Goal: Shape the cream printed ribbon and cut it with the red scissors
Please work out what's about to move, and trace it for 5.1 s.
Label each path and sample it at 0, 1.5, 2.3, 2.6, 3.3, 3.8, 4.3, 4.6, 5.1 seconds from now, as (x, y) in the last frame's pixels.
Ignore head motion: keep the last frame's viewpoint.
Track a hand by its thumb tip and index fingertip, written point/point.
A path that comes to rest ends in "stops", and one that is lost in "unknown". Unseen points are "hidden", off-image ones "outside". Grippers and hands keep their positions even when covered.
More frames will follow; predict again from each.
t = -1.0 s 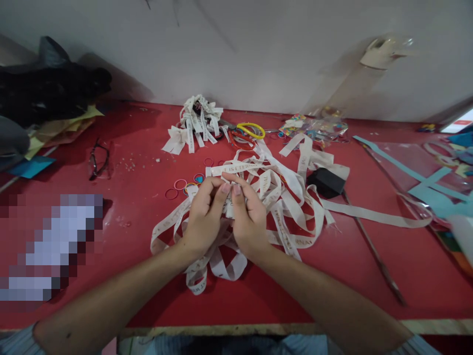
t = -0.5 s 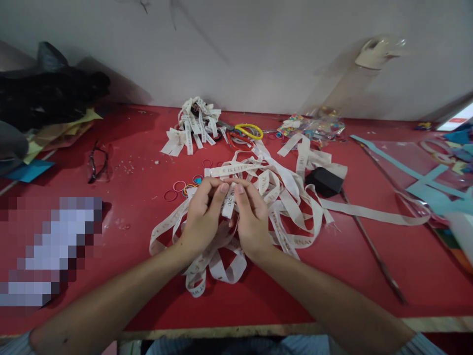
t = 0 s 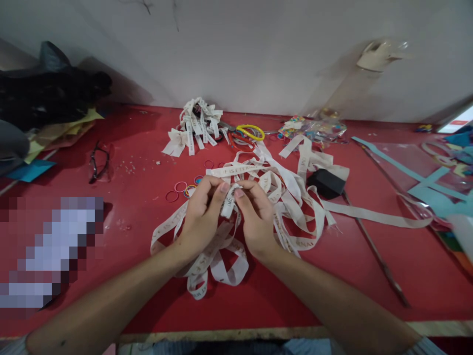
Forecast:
left hand: (225, 184)/(227, 194) (223, 180)/(224, 191) (231, 190)/(231, 193) (229, 183)/(229, 194) (226, 186)/(229, 198) (225, 182)/(226, 195) (222, 178)/(225, 188) (219, 178)/(221, 189) (218, 176)/(224, 198)
right hand: (237, 190)/(234, 190) (243, 189)/(236, 186) (238, 193)/(232, 199) (239, 190)/(239, 199) (231, 197)/(234, 200) (232, 189)/(234, 198) (237, 186)/(233, 186) (226, 193)/(233, 197) (234, 194)/(231, 191)

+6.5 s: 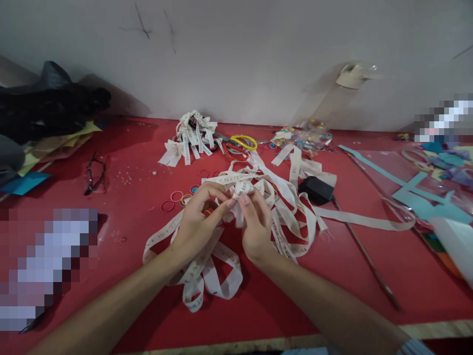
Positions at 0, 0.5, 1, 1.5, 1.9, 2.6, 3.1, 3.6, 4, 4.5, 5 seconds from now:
small cream ribbon bow: (240, 193) (241, 195) (239, 199) (233, 198) (232, 197) (196, 104) (190, 124) hidden hidden hidden hidden
long cream printed ribbon: (251, 232) (251, 232) (251, 232) (251, 232) (251, 232) (240, 245) (241, 249) (218, 228) (225, 224) (257, 210) (249, 210)
left hand: (232, 200)/(228, 204) (235, 200)/(232, 209) (234, 200)/(232, 211) (227, 194)/(225, 201) (228, 195)/(221, 210) (244, 257)/(227, 258) (242, 266)/(221, 262) (221, 221)/(205, 235) (227, 201)/(219, 215) (244, 231)/(243, 246) (245, 228)/(259, 248)
right hand: (243, 194)/(239, 205) (244, 189)/(244, 208) (242, 190)/(243, 208) (232, 196)/(228, 206) (233, 194)/(234, 213) (184, 99)/(191, 117) (198, 132)/(197, 132) (203, 275)/(197, 249) (236, 224)/(220, 218) (284, 188)/(282, 179) (257, 203)/(270, 172)

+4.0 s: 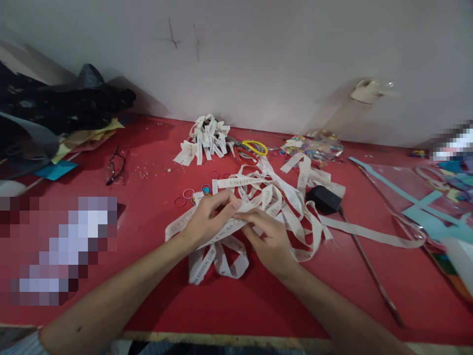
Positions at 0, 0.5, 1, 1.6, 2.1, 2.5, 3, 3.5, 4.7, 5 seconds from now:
long cream printed ribbon: (235, 223) (265, 212) (258, 212) (255, 225) (274, 245) (245, 239) (221, 212) (239, 223) (217, 214) (218, 214)
left hand: (239, 201)/(230, 214) (253, 231)/(251, 246) (255, 227)/(267, 247) (255, 219)/(269, 279) (252, 251)/(267, 287) (257, 266)/(276, 292) (236, 198)/(250, 216) (261, 242)/(260, 261) (240, 212)/(245, 233) (242, 211)/(248, 239)
right hand: (244, 224)/(230, 217) (292, 194)/(291, 185) (267, 205)/(281, 178) (269, 210)/(257, 198) unknown

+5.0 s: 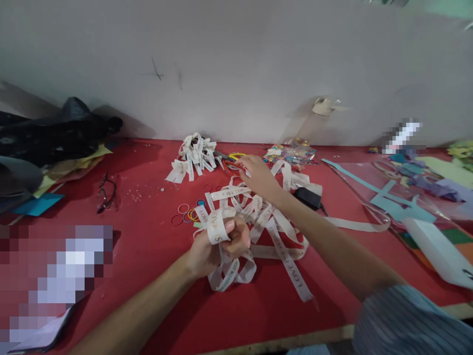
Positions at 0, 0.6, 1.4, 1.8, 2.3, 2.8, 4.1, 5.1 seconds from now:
long cream printed ribbon: (217, 227) (195, 216) (216, 222) (223, 230) (224, 230) (210, 231) (216, 238) (214, 237)
scissors with red and yellow handles: (234, 160) (239, 178) (249, 219) (269, 214) (278, 214) (266, 226) (256, 235) (255, 231)
left hand: (238, 221)/(247, 246) (201, 192)/(216, 218) (217, 204)/(222, 247) (246, 223)/(240, 227) (243, 209)/(239, 218) (225, 201)/(218, 213) (229, 212)/(230, 219) (229, 210)/(226, 220)

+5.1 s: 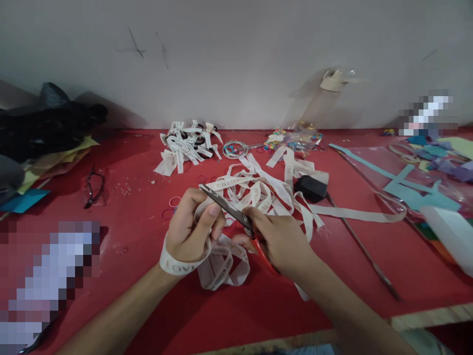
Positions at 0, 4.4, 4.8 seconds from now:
long cream printed ribbon: (195, 235) (204, 256) (223, 235)
scissors with red and yellow handles: (248, 226) (241, 146) (241, 146)
right hand: (237, 231)/(243, 218) (207, 234)/(194, 235) (235, 214)/(219, 217)

